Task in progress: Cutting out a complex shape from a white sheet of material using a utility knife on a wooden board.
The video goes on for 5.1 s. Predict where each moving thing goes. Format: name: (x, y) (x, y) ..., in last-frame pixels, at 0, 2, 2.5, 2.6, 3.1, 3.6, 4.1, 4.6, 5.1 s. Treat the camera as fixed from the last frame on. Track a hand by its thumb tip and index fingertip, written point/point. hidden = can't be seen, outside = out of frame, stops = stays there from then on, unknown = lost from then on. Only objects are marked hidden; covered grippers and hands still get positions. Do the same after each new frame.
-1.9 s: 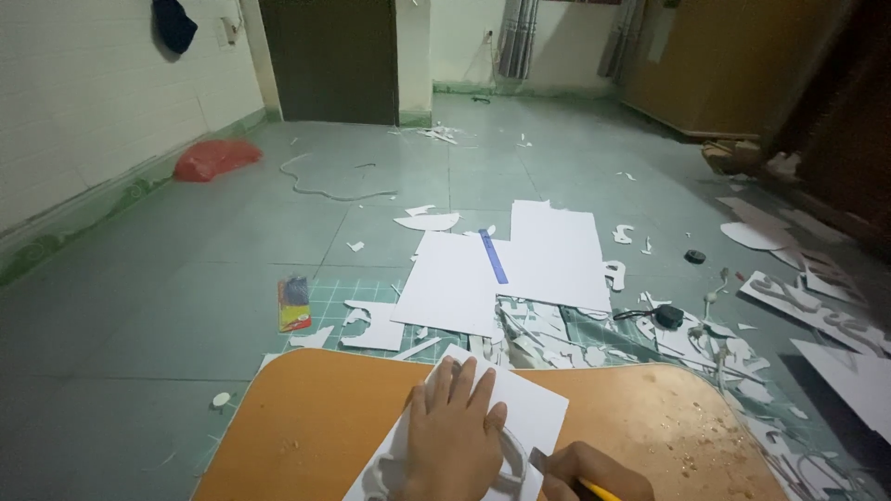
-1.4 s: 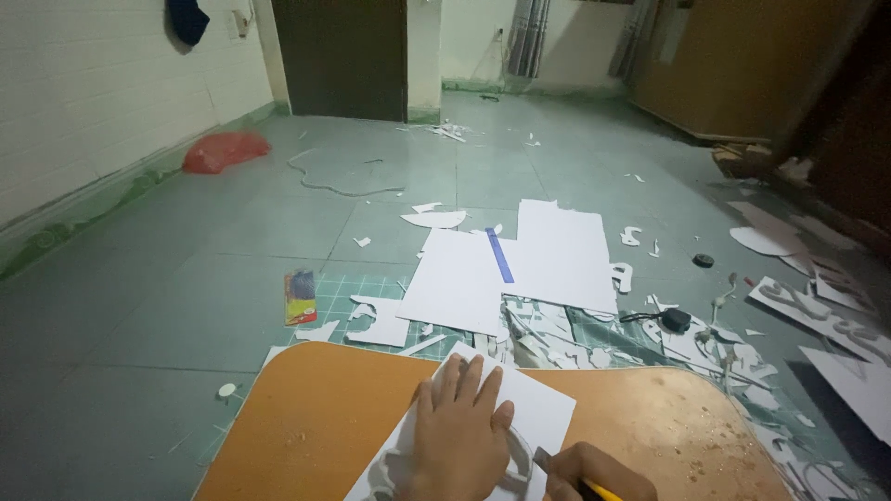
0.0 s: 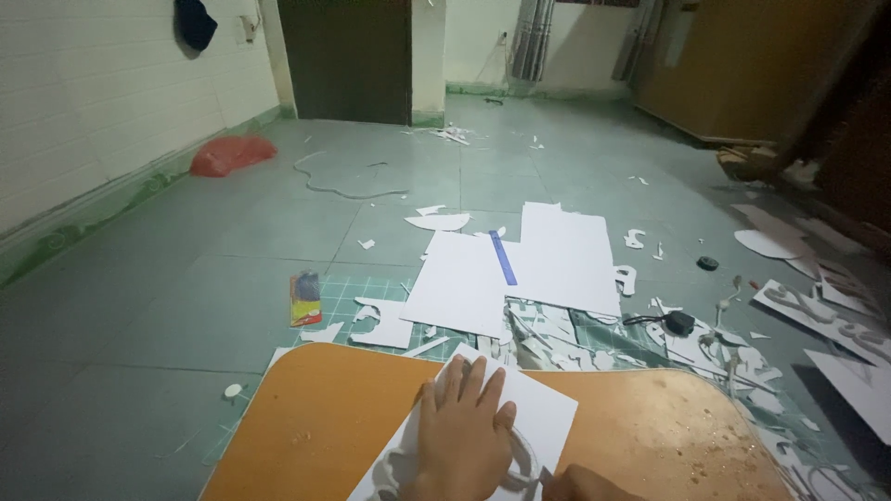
yellow and black utility knife: (547, 477) (607, 460) (645, 454) (645, 458) (618, 471) (624, 477) (637, 473) (629, 481) (613, 484)
white foam sheet with raised lettering: (466, 454) (469, 445) (476, 419) (475, 417) (474, 421) (473, 426) (472, 429) stops
right hand: outside/(547, 494) (594, 452)/(584, 460) (565, 415)/(568, 422) (565, 418)/(563, 416) (559, 451)/(545, 433) (556, 447)/(546, 445) (556, 451)/(557, 450) (558, 448)/(553, 438) (559, 460)/(554, 450)

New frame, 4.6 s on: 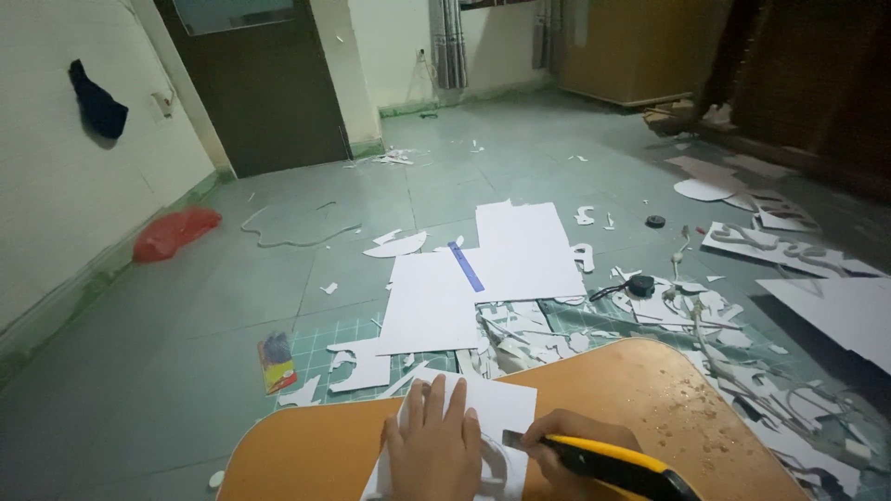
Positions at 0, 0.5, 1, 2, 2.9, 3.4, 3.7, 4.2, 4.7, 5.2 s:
yellow and black utility knife: (604, 463) (591, 471) (592, 475) (586, 477) (591, 463) (603, 463) (606, 454) (598, 459) (597, 463) (589, 463)
right hand: (533, 450)/(526, 441) (536, 462)/(529, 453) (540, 467)/(526, 464) (534, 470)/(527, 459) (536, 455)/(525, 451) (539, 461)/(530, 460) (536, 458)/(531, 444) stops

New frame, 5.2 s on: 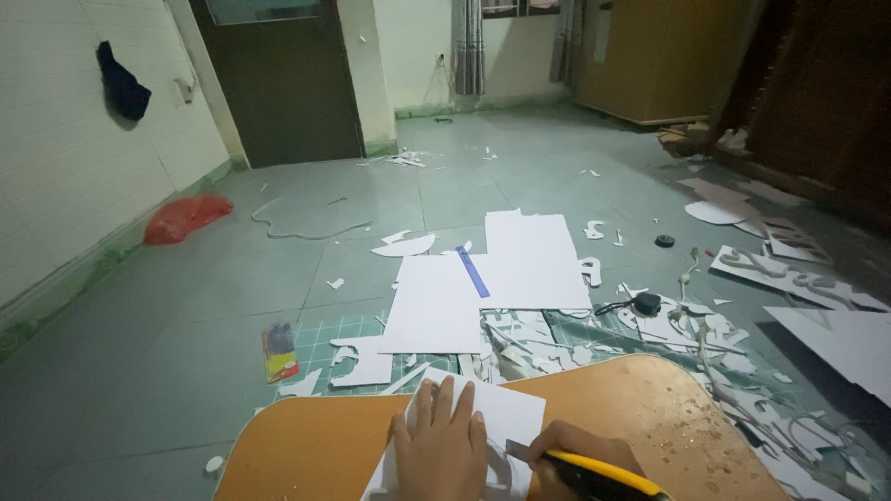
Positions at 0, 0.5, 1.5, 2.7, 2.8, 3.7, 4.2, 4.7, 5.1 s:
yellow and black utility knife: (590, 475) (583, 477) (616, 479) (633, 483) (634, 483) (634, 492) (624, 486) (598, 487) (602, 489)
white foam sheet with raised lettering: (454, 461) (454, 459) (442, 488) outside outside outside (450, 485) stops
right hand: (539, 464)/(530, 454) (544, 470)/(531, 467) (544, 463)/(548, 467) (548, 473)/(547, 481) (543, 471)/(544, 477) (555, 482)/(554, 491) (547, 473)/(549, 468) (541, 475)/(541, 473) (542, 481)/(539, 481)

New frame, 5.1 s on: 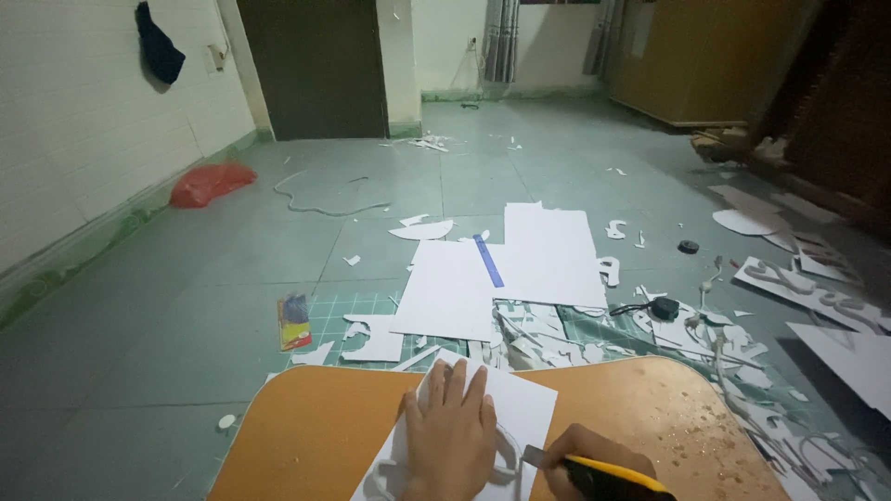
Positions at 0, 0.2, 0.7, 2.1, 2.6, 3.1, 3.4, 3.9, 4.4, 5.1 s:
yellow and black utility knife: (604, 477) (600, 477) (596, 480) (609, 476) (593, 479) (587, 485) (617, 473) (597, 479) (590, 488) (600, 480)
right hand: (545, 463)/(542, 464) (546, 467)/(543, 466) (544, 467)/(539, 478) (560, 467)/(550, 459) (545, 477)/(541, 462) (538, 491)/(530, 484) (570, 460)/(555, 455) (548, 470)/(541, 463) (542, 475)/(538, 483) (549, 464)/(542, 459)

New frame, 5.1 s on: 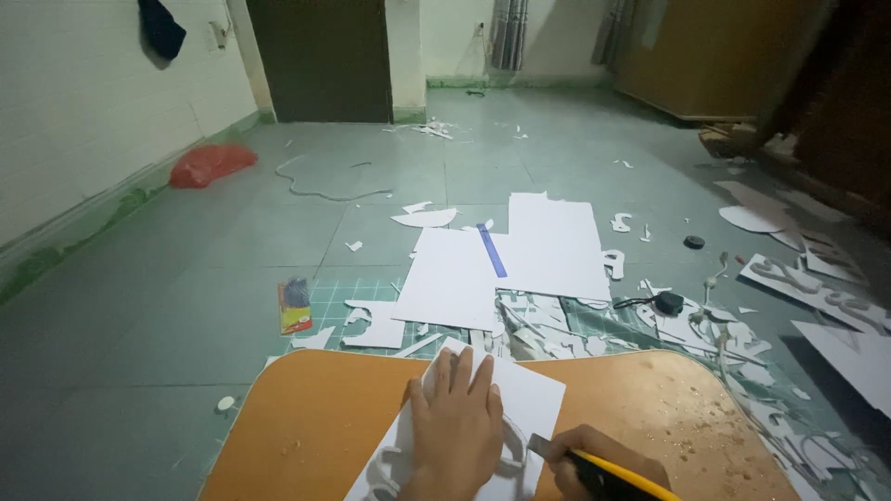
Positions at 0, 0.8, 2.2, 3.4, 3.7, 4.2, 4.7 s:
yellow and black utility knife: (607, 475) (612, 478) (597, 469) (587, 468) (598, 472) (611, 464) (602, 465)

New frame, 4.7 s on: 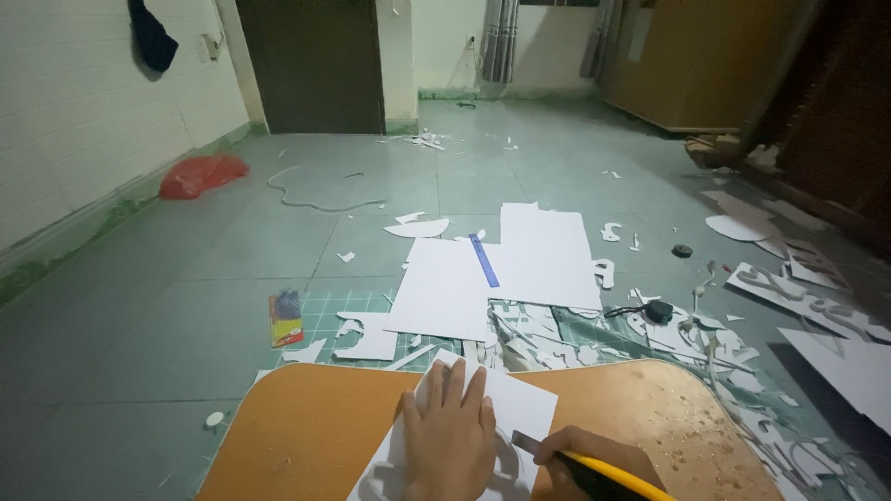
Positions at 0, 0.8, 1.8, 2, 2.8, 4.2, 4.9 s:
yellow and black utility knife: (596, 475) (603, 479) (619, 485) (620, 486) (605, 484) (624, 476) (599, 491)
white foam sheet with raised lettering: (452, 454) (453, 454) (443, 473) (447, 468) (446, 464) (461, 459) (462, 464)
left hand: (492, 399)/(482, 368) (489, 399)/(481, 368) (489, 402)/(483, 368) (489, 401)/(483, 369) (489, 401)/(483, 369) (510, 424)/(509, 388) (512, 421)/(508, 390)
right hand: (549, 464)/(537, 454) (548, 471)/(542, 470) (558, 467)/(544, 463) (565, 469)/(549, 465) (557, 475)/(543, 476) (568, 464)/(561, 469) outside/(546, 485)

